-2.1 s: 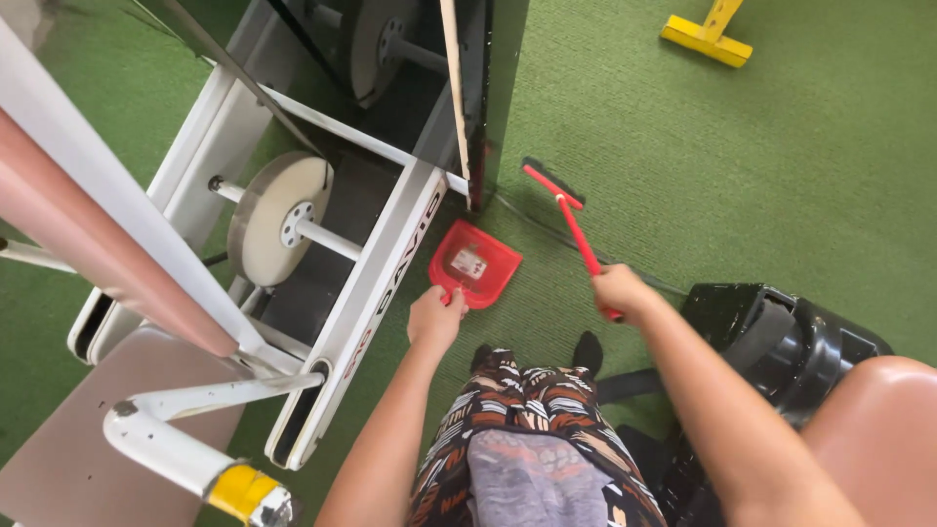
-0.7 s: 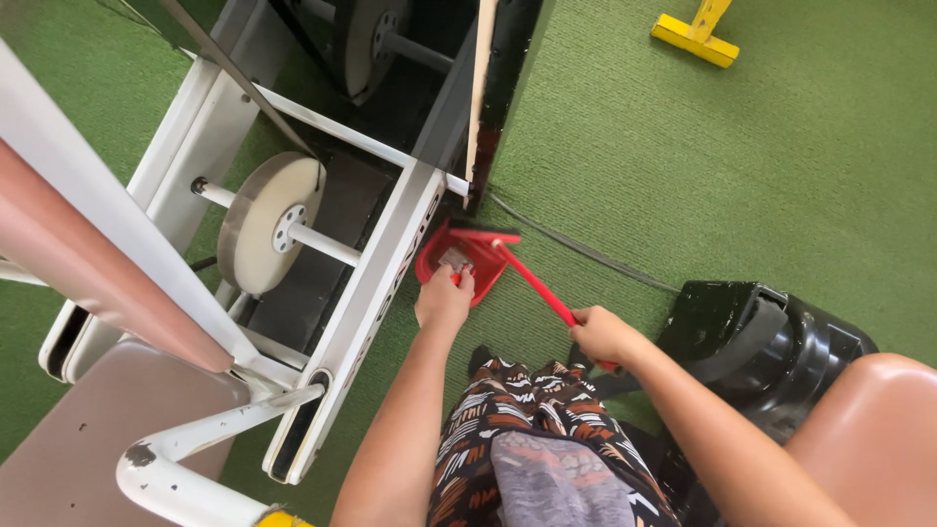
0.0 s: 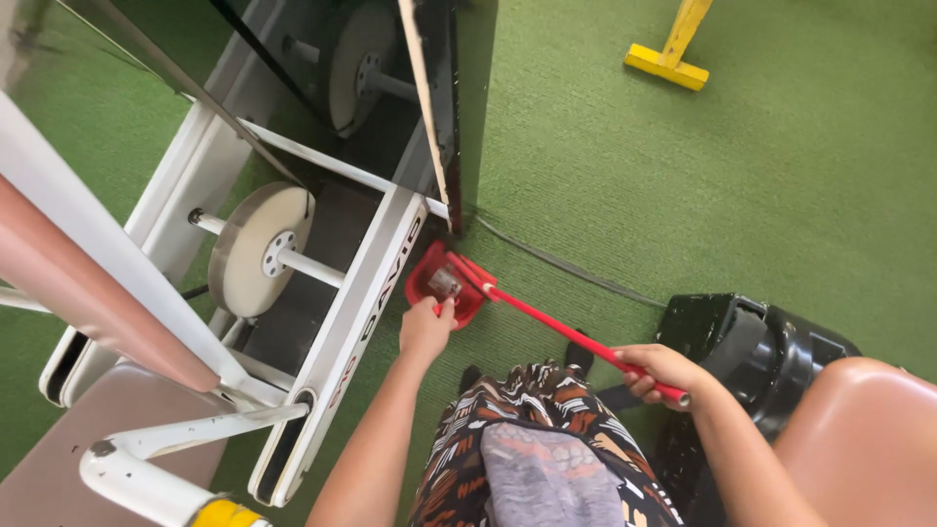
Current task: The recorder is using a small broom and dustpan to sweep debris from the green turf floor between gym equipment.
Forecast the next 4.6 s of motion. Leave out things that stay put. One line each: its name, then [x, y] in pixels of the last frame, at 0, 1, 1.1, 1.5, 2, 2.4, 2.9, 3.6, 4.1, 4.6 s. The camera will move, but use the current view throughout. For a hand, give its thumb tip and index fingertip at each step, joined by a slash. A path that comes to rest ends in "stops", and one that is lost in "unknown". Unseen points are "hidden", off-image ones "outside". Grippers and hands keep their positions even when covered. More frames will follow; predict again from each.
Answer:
red long-handled dustpan: [447, 284] [662, 208] [661, 209] [661, 206] [669, 196] [666, 187] [605, 134] [583, 122] [591, 112] [621, 89]
small red broom: [556, 325] [699, 238] [682, 254] [775, 207] [703, 214] [729, 210] [732, 131] [662, 153] [698, 77] [653, 125]
left hand: [451, 301]/[441, 319] [649, 220]/[638, 235] [653, 216]/[641, 231] [652, 216]/[640, 230] [647, 204]/[641, 220] [627, 181]/[623, 204] [595, 139]/[584, 155] [584, 114]/[577, 132] [583, 119]/[575, 136] [617, 87]/[612, 106]
right hand: [620, 355]/[601, 352] [707, 292]/[700, 296] [709, 305]/[701, 305] [851, 246]/[826, 242] [722, 265]/[715, 269] [784, 235]/[772, 233] [731, 171]/[733, 171] [717, 173]/[695, 174] [706, 116]/[709, 118] [686, 137]/[694, 136]

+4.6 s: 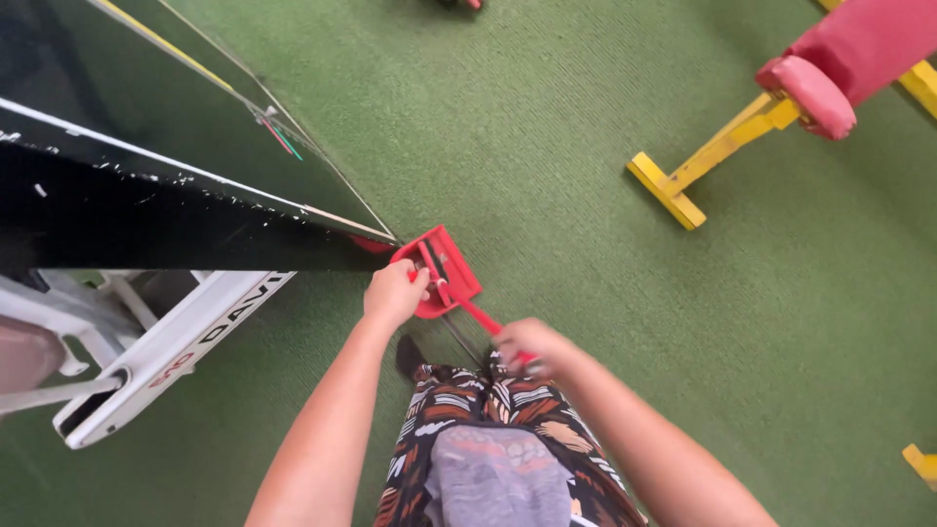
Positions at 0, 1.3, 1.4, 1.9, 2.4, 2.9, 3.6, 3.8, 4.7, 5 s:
red long-handled dustpan: [433, 272] [426, 271] [422, 269] [401, 271] [398, 264] [434, 188] [448, 165] [439, 173] [420, 185] [409, 205]
small red broom: [474, 312] [517, 278] [546, 257] [508, 261] [454, 280] [601, 140] [489, 202] [546, 164] [479, 217] [498, 219]
left hand: [425, 271]/[418, 284] [409, 281]/[406, 291] [406, 282]/[404, 293] [384, 271]/[386, 286] [381, 243]/[379, 263] [428, 183]/[425, 196] [432, 149]/[432, 165] [424, 162]/[420, 177] [421, 180]/[424, 196] [402, 207]/[405, 221]
right hand: [499, 340]/[504, 345] [564, 308]/[560, 307] [600, 284]/[610, 285] [507, 314]/[509, 322] [496, 318]/[483, 313] [627, 171]/[636, 171] [519, 229]/[525, 231] [605, 160]/[621, 161] [522, 257]/[524, 262] [543, 244]/[542, 244]

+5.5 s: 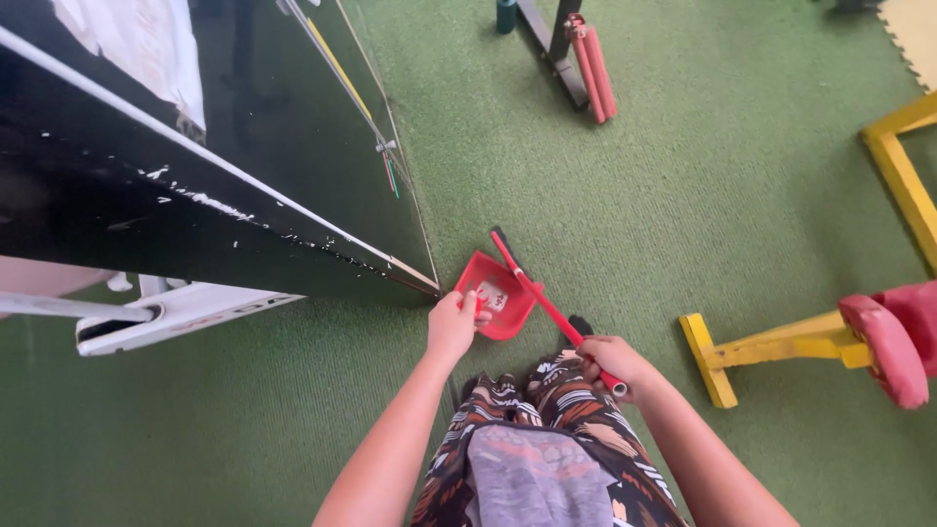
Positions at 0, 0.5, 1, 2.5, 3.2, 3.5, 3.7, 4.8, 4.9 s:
red long-handled dustpan: [492, 297] [532, 235] [542, 215] [524, 233] [501, 262] [523, 262] [564, 254] [758, 205] [756, 206]
small red broom: [553, 313] [649, 199] [615, 202] [646, 196] [567, 293] [622, 298] [668, 297] [780, 262] [763, 267]
left hand: [472, 291]/[478, 307] [509, 248]/[515, 261] [519, 223]/[522, 238] [514, 242]/[518, 258] [516, 272]/[511, 294] [530, 271]/[529, 281] [567, 259]/[558, 274] [744, 195]/[721, 198] [741, 195]/[718, 197]
right hand: [579, 348]/[580, 352] [692, 216]/[699, 220] [636, 250]/[644, 258] [714, 211]/[694, 211] [601, 347]/[596, 334] [655, 345]/[655, 342] [692, 337]/[701, 343] [772, 304]/[764, 310] [767, 312]/[757, 316]

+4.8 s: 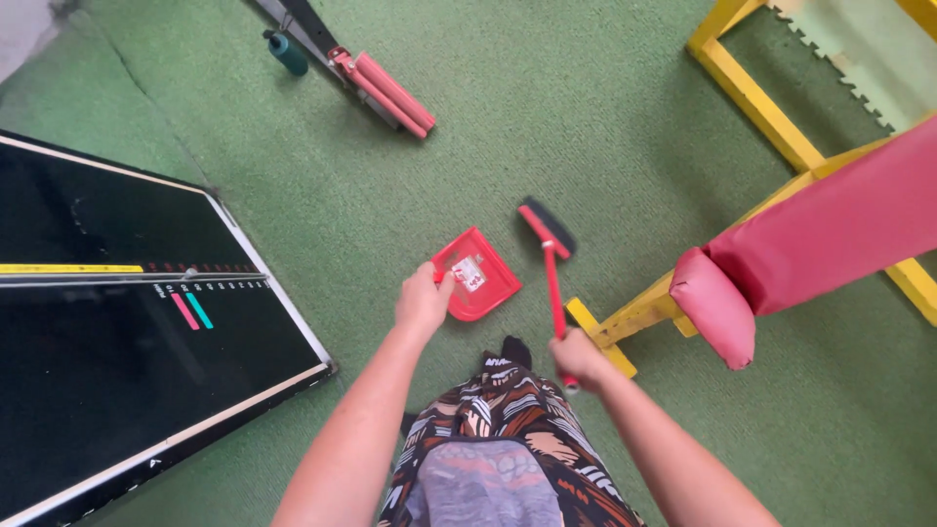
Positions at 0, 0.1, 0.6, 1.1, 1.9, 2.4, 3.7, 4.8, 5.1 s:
red long-handled dustpan: [473, 275] [474, 275] [470, 274] [466, 283] [376, 264] [340, 255] [300, 247] [406, 155] [420, 158]
small red broom: [555, 290] [530, 310] [616, 250] [512, 321] [590, 243] [400, 305] [365, 291] [577, 137] [475, 200]
left hand: [451, 275]/[437, 279] [449, 274]/[435, 277] [448, 287]/[434, 291] [441, 285]/[427, 293] [340, 263]/[330, 277] [323, 239]/[315, 246] [323, 245]/[316, 250] [372, 188]/[362, 206] [385, 182]/[371, 200]
right hand: [553, 341]/[554, 344] [538, 362]/[536, 363] [662, 291]/[664, 300] [533, 367]/[537, 373] [586, 287]/[589, 289] [420, 360]/[422, 348] [385, 336]/[382, 331] [572, 175]/[577, 177] [474, 250]/[478, 257]

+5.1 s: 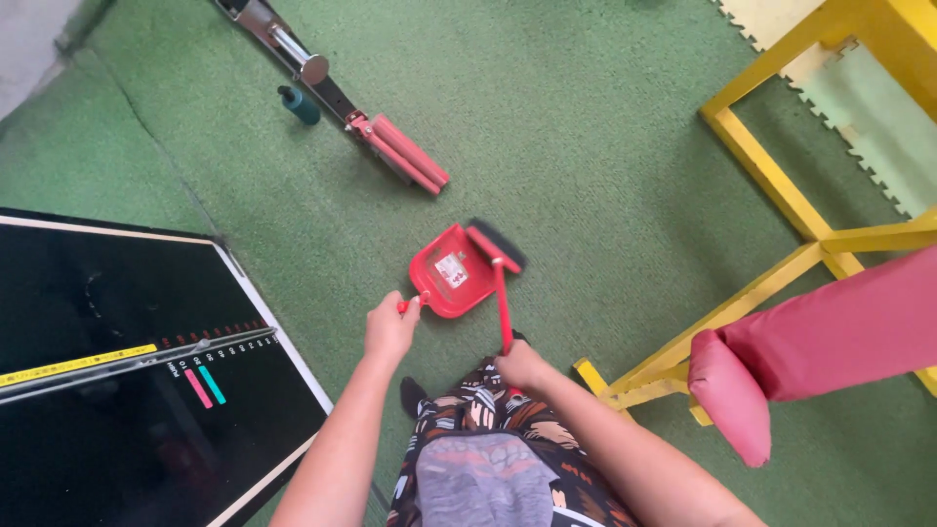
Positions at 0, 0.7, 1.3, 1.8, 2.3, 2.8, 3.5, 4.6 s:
red long-handled dustpan: [452, 272] [550, 243] [565, 231] [533, 214] [527, 214] [567, 220] [688, 230] [695, 215]
small red broom: [502, 302] [733, 316] [560, 304] [614, 339] [506, 276] [626, 330] [630, 294] [705, 294]
left hand: [418, 298]/[403, 315] [526, 254]/[506, 256] [545, 231]/[529, 226] [515, 197]/[503, 198] [514, 198]/[502, 198] [559, 187]/[542, 185] [681, 206]/[664, 203] [687, 187]/[668, 188]
right hand: [501, 355]/[505, 360] [756, 354]/[755, 359] [543, 359]/[537, 358] [596, 395]/[598, 398] [475, 315]/[472, 312] [620, 384]/[624, 393] [607, 344]/[597, 336] [702, 350]/[699, 340]

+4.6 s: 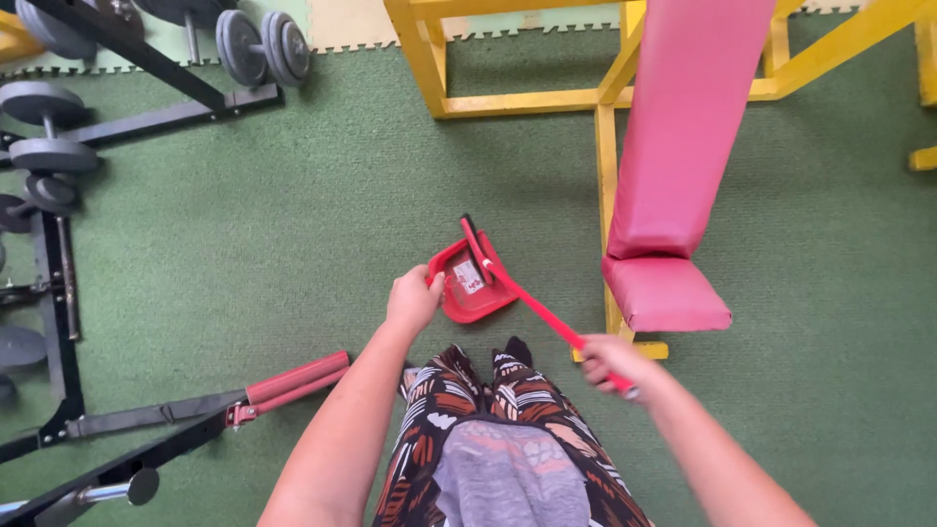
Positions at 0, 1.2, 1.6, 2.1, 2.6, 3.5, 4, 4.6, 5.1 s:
red long-handled dustpan: [471, 278] [380, 200] [383, 181] [382, 192] [485, 222] [481, 199] [479, 202] [465, 201] [408, 160]
small red broom: [542, 312] [491, 267] [431, 259] [461, 267] [538, 263] [577, 203] [561, 226] [504, 247] [530, 218]
left hand: [443, 274]/[436, 281] [362, 189]/[358, 189] [377, 185]/[371, 183] [368, 176]/[362, 177] [456, 206]/[447, 208] [443, 186]/[431, 197] [451, 184]/[437, 183] [437, 188]/[426, 188] [381, 138]/[372, 139]
right hand: [581, 354]/[574, 347] [503, 322]/[508, 324] [405, 300]/[409, 304] [476, 315]/[476, 315] [522, 303]/[519, 305] [568, 255]/[562, 257] [592, 260]/[596, 261] [513, 289]/[512, 289] [524, 259]/[523, 263]

